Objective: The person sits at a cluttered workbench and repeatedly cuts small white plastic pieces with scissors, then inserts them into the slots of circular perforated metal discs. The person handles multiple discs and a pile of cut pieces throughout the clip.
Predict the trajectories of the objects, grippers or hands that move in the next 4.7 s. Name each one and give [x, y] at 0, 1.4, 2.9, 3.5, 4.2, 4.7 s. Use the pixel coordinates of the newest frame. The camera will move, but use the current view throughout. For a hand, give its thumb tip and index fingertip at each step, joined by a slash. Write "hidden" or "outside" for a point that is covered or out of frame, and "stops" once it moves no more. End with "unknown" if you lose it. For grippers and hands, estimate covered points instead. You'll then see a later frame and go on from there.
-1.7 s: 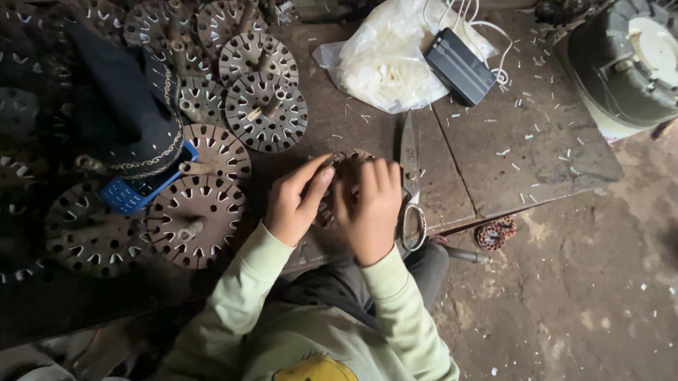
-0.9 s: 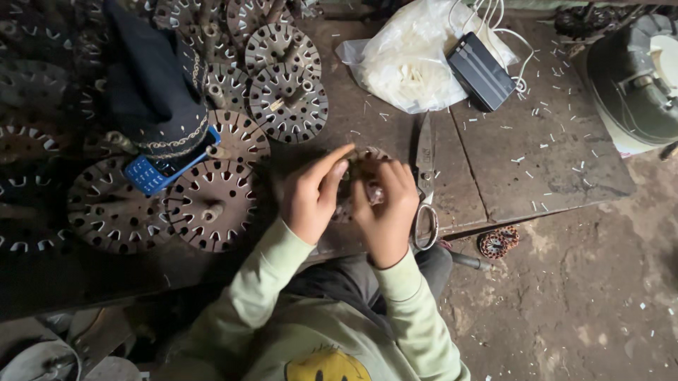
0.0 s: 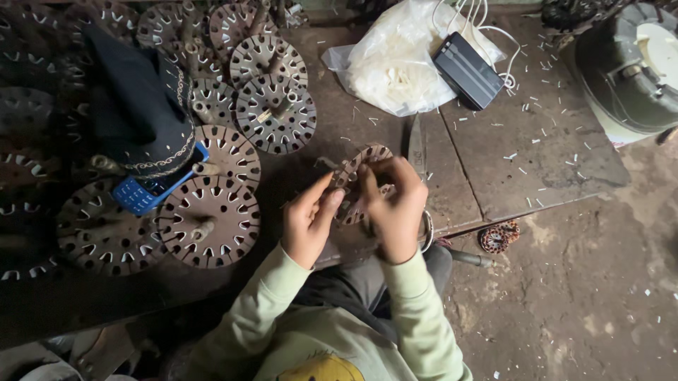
left hand: [339, 195]/[337, 173] [332, 195]/[329, 175] [332, 181]/[338, 171] [343, 193]/[348, 166] [331, 187]/[338, 163] [333, 179]/[344, 161]
right hand: [367, 172]/[371, 169] [353, 191]/[358, 180] [345, 196]/[344, 182] [368, 200]/[367, 170] [352, 196]/[352, 174] [357, 178]/[373, 169]

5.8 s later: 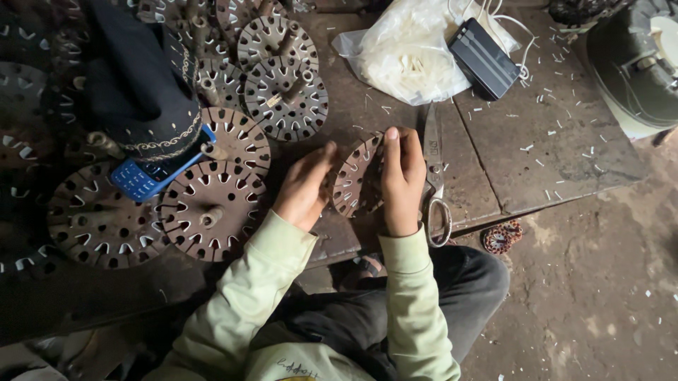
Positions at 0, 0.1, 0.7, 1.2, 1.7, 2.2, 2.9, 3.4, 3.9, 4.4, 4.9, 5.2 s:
rusty perforated metal disc with shaft: [361, 176] [362, 175] [363, 174] [363, 173] [369, 171] [375, 165] [384, 161] [382, 160] [385, 163] [387, 160] [397, 143] [397, 145]
left hand: [327, 161]/[337, 157] [336, 165]/[343, 158] [334, 171]/[340, 155] [317, 154]/[318, 146] [337, 174]/[344, 159] [321, 153]/[328, 148] [346, 175]/[350, 158] [318, 157]/[322, 149] [345, 182]/[351, 170] [330, 168]/[335, 158] [373, 170]/[377, 153] [361, 166]/[369, 153]
right hand: [393, 132]/[386, 141] [393, 131]/[386, 138] [396, 134]/[386, 138] [396, 134]/[385, 138] [403, 130]/[390, 140] [415, 132]/[402, 142] [421, 135]/[407, 143] [420, 134]/[408, 151] [375, 173]/[421, 121] [382, 170]/[421, 125] [394, 171]/[414, 135] [406, 158]/[412, 140]

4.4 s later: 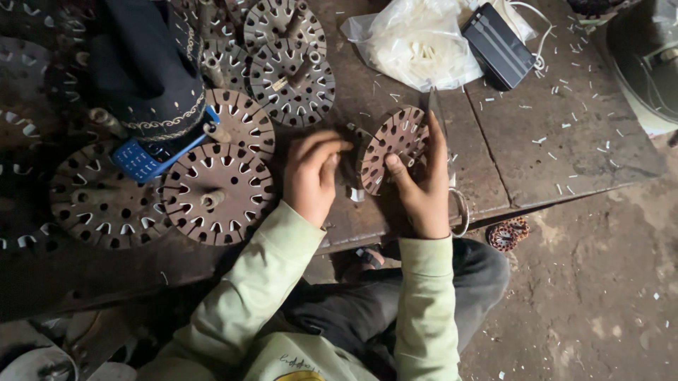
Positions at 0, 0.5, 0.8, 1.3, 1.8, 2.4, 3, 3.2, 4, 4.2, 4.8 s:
rusty perforated metal disc with shaft: [394, 149] [405, 132] [404, 133] [402, 134] [405, 135] [401, 136] [401, 134] [405, 128] [403, 112] [401, 110] [404, 99]
left hand: [335, 155]/[341, 145] [379, 159]/[384, 142] [368, 155]/[376, 142] [373, 154]/[381, 152] [354, 151]/[352, 144] [372, 167]/[379, 163] [373, 164]/[379, 164] [361, 143]/[362, 145] [392, 148]/[387, 143] [393, 150]/[385, 147] [396, 145]/[393, 122]
right hand: [388, 159]/[430, 113] [401, 160]/[423, 123] [414, 148]/[420, 129] [415, 147]/[421, 128] [416, 149]/[420, 129] [412, 151]/[416, 134] [413, 148]/[420, 129] [417, 140]/[423, 125] [424, 119]/[427, 106] [424, 120]/[426, 110] [422, 128]/[419, 122]

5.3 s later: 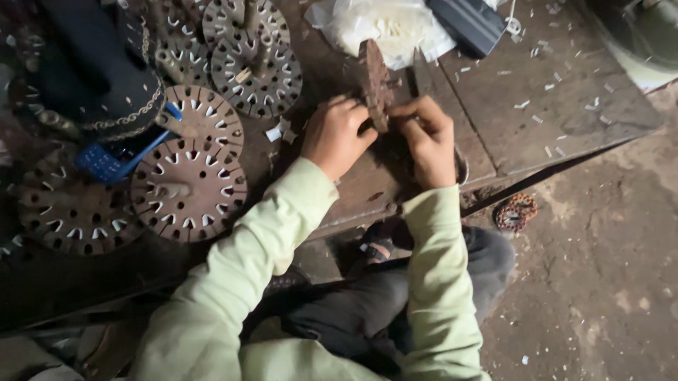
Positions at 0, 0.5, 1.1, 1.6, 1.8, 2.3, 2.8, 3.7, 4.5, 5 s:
rusty perforated metal disc with shaft: [375, 86] [375, 66] [377, 65] [378, 67] [378, 65] [379, 66] [376, 60] [363, 55] [363, 63] [355, 62]
left hand: [373, 129]/[365, 121] [380, 101]/[374, 89] [364, 110]/[357, 86] [385, 105]/[379, 99] [384, 98]/[378, 92] [377, 105]/[363, 112] [383, 95]/[381, 94] [375, 89]/[379, 75] [350, 121]/[345, 115] [370, 99]/[358, 89]
right hand: [402, 124]/[395, 115] [394, 104]/[394, 85] [397, 103]/[400, 91] [400, 103]/[399, 95] [402, 103]/[400, 91] [402, 101]/[401, 92] [394, 95]/[400, 83] [390, 69]/[391, 66] [391, 80]/[396, 75] [389, 88]/[384, 78]

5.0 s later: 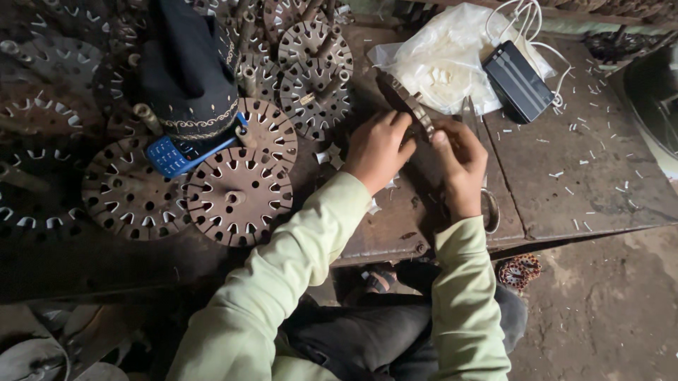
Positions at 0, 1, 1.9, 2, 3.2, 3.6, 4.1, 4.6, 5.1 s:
rusty perforated metal disc with shaft: [409, 105] [401, 99] [395, 97] [395, 96] [397, 98] [405, 131] [390, 157] stops
large metal scissors: [480, 175] [480, 175] [480, 175] [480, 175] [480, 175] [480, 175] [480, 175] [470, 172] [462, 245]
small white plastic piece: hidden hidden hidden hidden hidden hidden hidden [346, 154] [366, 152]
left hand: [413, 140]/[404, 129] [413, 136]/[405, 126] [390, 140]/[382, 140] [383, 146]/[379, 148] [373, 200]/[361, 161] [344, 177]/[348, 157] [341, 181]/[344, 164] [348, 161]/[346, 154] [362, 152]/[365, 140]
right hand: [437, 135]/[433, 125] [430, 131]/[427, 115] [421, 130]/[423, 124] [420, 131]/[425, 125] [400, 131]/[439, 96] [383, 155]/[407, 128] [368, 172]/[386, 172] [453, 211]/[480, 206] [438, 280]/[449, 275]

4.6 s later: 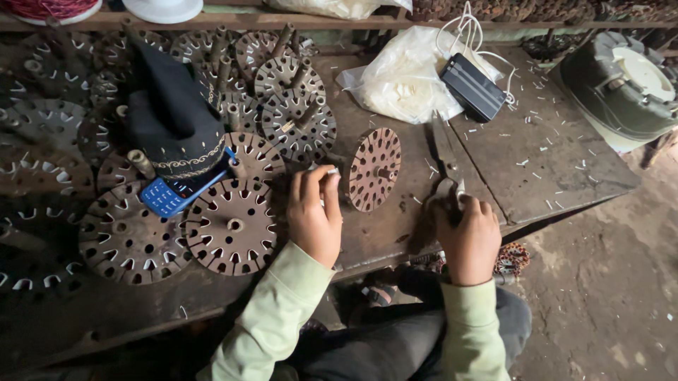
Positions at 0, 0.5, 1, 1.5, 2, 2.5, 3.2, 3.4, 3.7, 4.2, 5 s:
large metal scissors: [447, 171] [452, 241] [400, 242] [391, 230] [399, 233] [402, 235] [430, 198] [413, 167] [413, 167] [413, 167] hidden
small white plastic piece: [332, 171] [351, 167] [355, 172] [358, 195] [369, 206] [371, 212] [368, 181] [379, 190] [387, 204] [377, 195] hidden
left hand: [335, 178]/[332, 171] [346, 167]/[348, 156] [349, 182]/[347, 168] [350, 194]/[348, 176] [361, 200]/[357, 189] [363, 212]/[363, 193] [363, 195]/[363, 185] [373, 204]/[371, 193] [377, 208]/[376, 201] [370, 202]/[374, 193] [351, 178]/[348, 157]
right hand: [439, 210]/[462, 202] [437, 280]/[447, 274] [387, 298]/[397, 264] [373, 283]/[395, 258] [399, 286]/[403, 260] [406, 293]/[414, 268] [431, 230]/[451, 219] [413, 222]/[422, 198] [391, 217]/[393, 202] [394, 210]/[392, 192] [376, 162]/[381, 156]

